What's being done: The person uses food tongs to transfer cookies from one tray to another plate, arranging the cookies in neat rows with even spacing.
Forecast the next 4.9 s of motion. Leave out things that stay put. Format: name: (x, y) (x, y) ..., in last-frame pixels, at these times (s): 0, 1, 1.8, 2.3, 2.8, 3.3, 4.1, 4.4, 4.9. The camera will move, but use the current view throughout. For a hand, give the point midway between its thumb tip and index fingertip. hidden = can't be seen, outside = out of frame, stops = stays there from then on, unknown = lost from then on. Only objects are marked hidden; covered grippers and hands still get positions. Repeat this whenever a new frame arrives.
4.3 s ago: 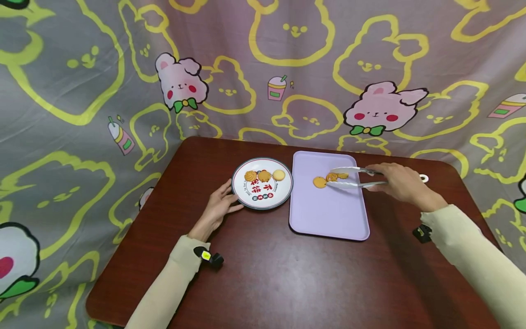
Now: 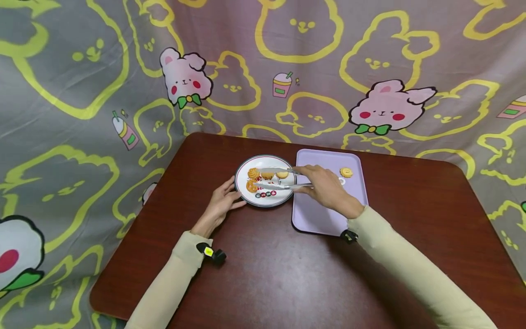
metal food tongs: (291, 178) (336, 182) (351, 188) (352, 188) (352, 188) (348, 185) (323, 182) (309, 186) (294, 188)
golden scalloped cookie: (323, 181) (323, 181) (323, 181) (324, 179) (324, 179) (319, 176) (295, 174) (282, 182) (268, 184)
right hand: (292, 181) (340, 184) (357, 191) (359, 191) (359, 192) (354, 189) (327, 186) (313, 190) (299, 191)

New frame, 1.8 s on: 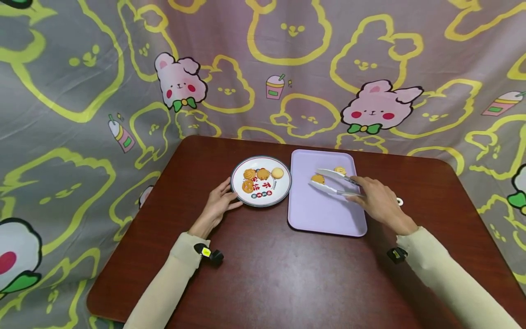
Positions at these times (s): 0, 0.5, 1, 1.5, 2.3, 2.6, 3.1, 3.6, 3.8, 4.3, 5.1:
metal food tongs: (344, 186) (345, 187) (345, 186) (341, 184) (317, 181) (303, 185) (289, 188) (286, 187) (286, 187) (286, 186) (308, 178)
golden scalloped cookie: (317, 179) (318, 178) (318, 178) (313, 175) (289, 174) (276, 182) (263, 184) stops
right hand: (350, 189) (352, 189) (352, 190) (347, 187) (321, 184) (307, 188) (294, 190) (289, 190) (289, 190) (289, 189) (312, 181)

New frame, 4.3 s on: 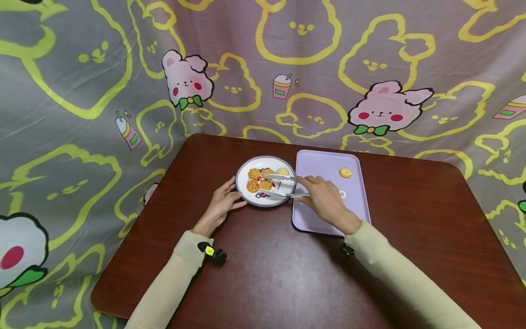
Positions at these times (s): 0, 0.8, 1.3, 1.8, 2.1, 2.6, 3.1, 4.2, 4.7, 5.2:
metal food tongs: (292, 186) (313, 179) (335, 180) (355, 181) (360, 180) (366, 179) (369, 182) (374, 185) (374, 185) (368, 187)
right hand: (294, 189) (317, 182) (340, 183) (359, 183) (365, 184) (369, 182) (372, 184) (377, 190) (377, 190) (371, 190)

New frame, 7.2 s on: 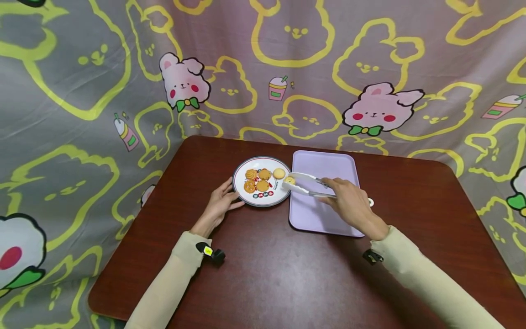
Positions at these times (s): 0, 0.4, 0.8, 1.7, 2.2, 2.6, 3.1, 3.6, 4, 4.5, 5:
metal food tongs: (316, 187) (309, 186) (303, 186) (303, 187) (319, 188) (338, 190) (368, 190) (399, 192) (411, 196) stops
pale yellow cookie: (290, 181) (285, 183) (281, 184) stops
right hand: (319, 191) (313, 190) (308, 189) (308, 189) (324, 191) (343, 194) (370, 193) (400, 197) (413, 200) stops

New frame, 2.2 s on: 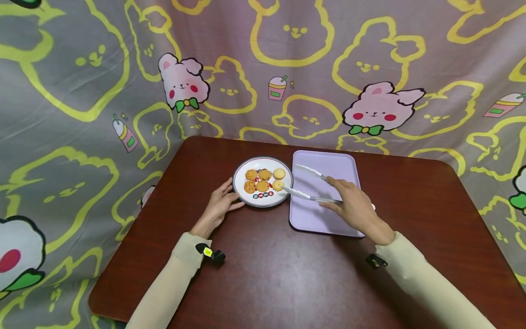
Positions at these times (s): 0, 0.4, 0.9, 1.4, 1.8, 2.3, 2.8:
metal food tongs: (319, 188) (339, 190) (368, 190) (400, 192) (412, 195) stops
right hand: (324, 191) (344, 195) (371, 193) (401, 196) (414, 200) stops

